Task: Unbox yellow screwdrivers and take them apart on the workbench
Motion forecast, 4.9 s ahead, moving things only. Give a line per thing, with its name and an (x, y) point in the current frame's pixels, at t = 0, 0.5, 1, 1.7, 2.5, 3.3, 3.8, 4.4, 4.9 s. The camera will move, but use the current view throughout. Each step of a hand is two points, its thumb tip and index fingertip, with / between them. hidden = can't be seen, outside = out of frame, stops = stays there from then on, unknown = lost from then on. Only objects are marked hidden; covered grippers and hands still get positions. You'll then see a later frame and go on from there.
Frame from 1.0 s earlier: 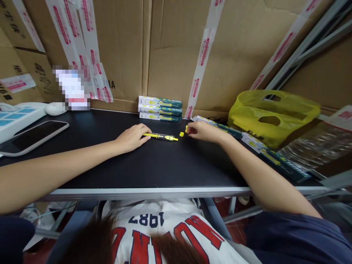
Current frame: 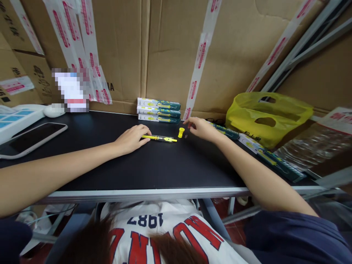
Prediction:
clear plastic tube: (161, 139) (161, 138) (161, 138) (161, 139) (168, 132) (170, 126) (205, 101) hidden hidden
yellow plastic clip piece: (170, 139) (170, 140) (170, 140) (170, 140) (176, 130) (176, 124) (172, 127) (172, 140) (172, 140)
left hand: (150, 139)/(150, 137) (150, 139)/(151, 138) (150, 139)/(151, 138) (150, 139)/(151, 138) (154, 138)/(155, 138) (156, 137)/(156, 132) (153, 133)/(153, 137) (155, 140)/(153, 143) (155, 141)/(153, 143)
right hand: (191, 129)/(183, 125) (179, 135)/(175, 134) (183, 130)/(180, 130) (182, 132)/(185, 134) (176, 131)/(178, 131) (184, 118)/(185, 119) (222, 76)/(206, 78) (157, 124)/(155, 120) (155, 122)/(152, 118)

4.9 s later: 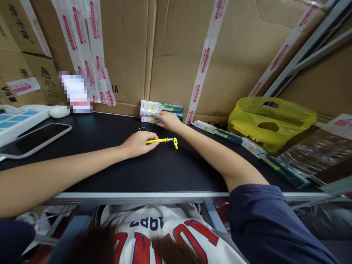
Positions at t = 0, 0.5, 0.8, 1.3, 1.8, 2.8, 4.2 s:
yellow plastic clip piece: (175, 143) (173, 140) (176, 137) (169, 142) (168, 142) (172, 150) (167, 145)
right hand: (158, 124)/(156, 120) (172, 141)/(172, 137) (172, 139)/(172, 140) (168, 145)/(167, 146) (168, 145)/(168, 146) (168, 146)/(167, 155) (167, 148)/(171, 150)

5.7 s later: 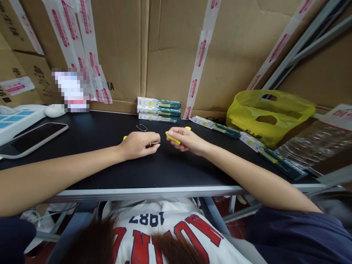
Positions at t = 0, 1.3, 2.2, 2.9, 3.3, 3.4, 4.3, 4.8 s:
yellow screwdriver shaft: (149, 144) (155, 146) (154, 145) (151, 135) (153, 135) (153, 136) (156, 142) (157, 144)
yellow plastic clip piece: (173, 138) (194, 135) stops
bent metal wire hook: hidden hidden hidden (164, 136) (162, 142) (162, 144) (160, 147) (160, 151)
left hand: (157, 145)/(155, 146) (159, 151)/(164, 144) (155, 139)/(163, 137) (153, 138)/(157, 129) (156, 137)/(157, 137) (157, 140)/(158, 138) (162, 155)/(153, 146) (162, 159)/(156, 149)
right hand: (167, 132)/(170, 139) (160, 149)/(164, 154) (169, 138)/(172, 139) (166, 138)/(170, 140) (163, 149)/(166, 149) (163, 152)/(164, 150) (162, 149)/(164, 151) (163, 141)/(167, 147)

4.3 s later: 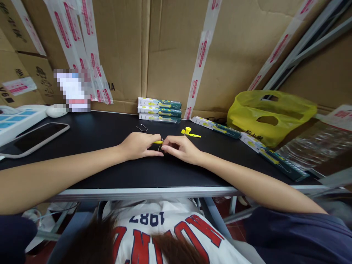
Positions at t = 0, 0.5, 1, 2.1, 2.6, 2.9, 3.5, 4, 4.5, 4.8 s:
yellow screwdriver shaft: (156, 142) (157, 145) (160, 146) (160, 147) (161, 146) (162, 146) (162, 147) (162, 148) stops
bent metal wire hook: (161, 147) (161, 151) (162, 152) (163, 152) stops
right hand: (162, 149)/(164, 151) (163, 141)/(168, 147) (162, 140)/(167, 147) (162, 139)/(167, 150) (162, 140)/(169, 150) (162, 138)/(170, 149) (161, 139)/(169, 148) (159, 140)/(168, 148) stops

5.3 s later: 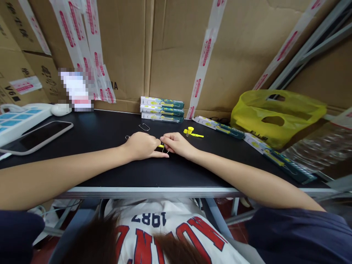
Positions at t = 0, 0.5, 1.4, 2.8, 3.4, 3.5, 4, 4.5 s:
yellow screwdriver shaft: (160, 146) (161, 145) (160, 147) (166, 154) (163, 144) (163, 144) (160, 142) (159, 141)
bent metal wire hook: (166, 150) (166, 149) hidden (142, 127) stops
left hand: (167, 157)/(153, 147) (169, 156)/(153, 147) (168, 157)/(152, 153) (169, 160)/(159, 153) (159, 149)/(164, 143) (157, 150)/(163, 141) (154, 144)/(161, 136) (159, 143)/(163, 134)
right hand: (158, 138)/(168, 146) (160, 140)/(168, 147) (161, 141)/(168, 149) (138, 120)/(146, 124) (151, 120)/(151, 123) (159, 122)/(159, 129) (160, 147)/(161, 138) (161, 145)/(162, 139)

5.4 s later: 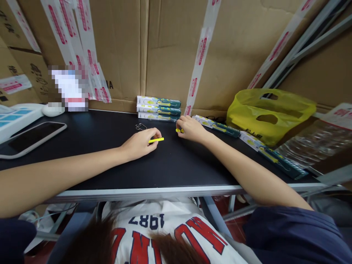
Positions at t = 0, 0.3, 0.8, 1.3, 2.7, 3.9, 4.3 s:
yellow screwdriver shaft: (155, 140) (155, 141) (153, 141) (159, 121) stops
white and green screwdriver box: (158, 101) (158, 101) (158, 101) (158, 101) (158, 101) (152, 90) (165, 118)
left hand: (157, 142)/(160, 139) (155, 143)/(161, 140) (158, 142)/(163, 134) (163, 153)/(166, 155) (163, 152)/(168, 151) (160, 144)/(165, 143) (146, 120)/(147, 115)
right hand: (179, 132)/(178, 129) (178, 131)/(178, 127) (161, 145)/(160, 143) (169, 120)/(168, 119) (156, 111)/(158, 105) (165, 97)/(162, 88) (183, 123)/(178, 114)

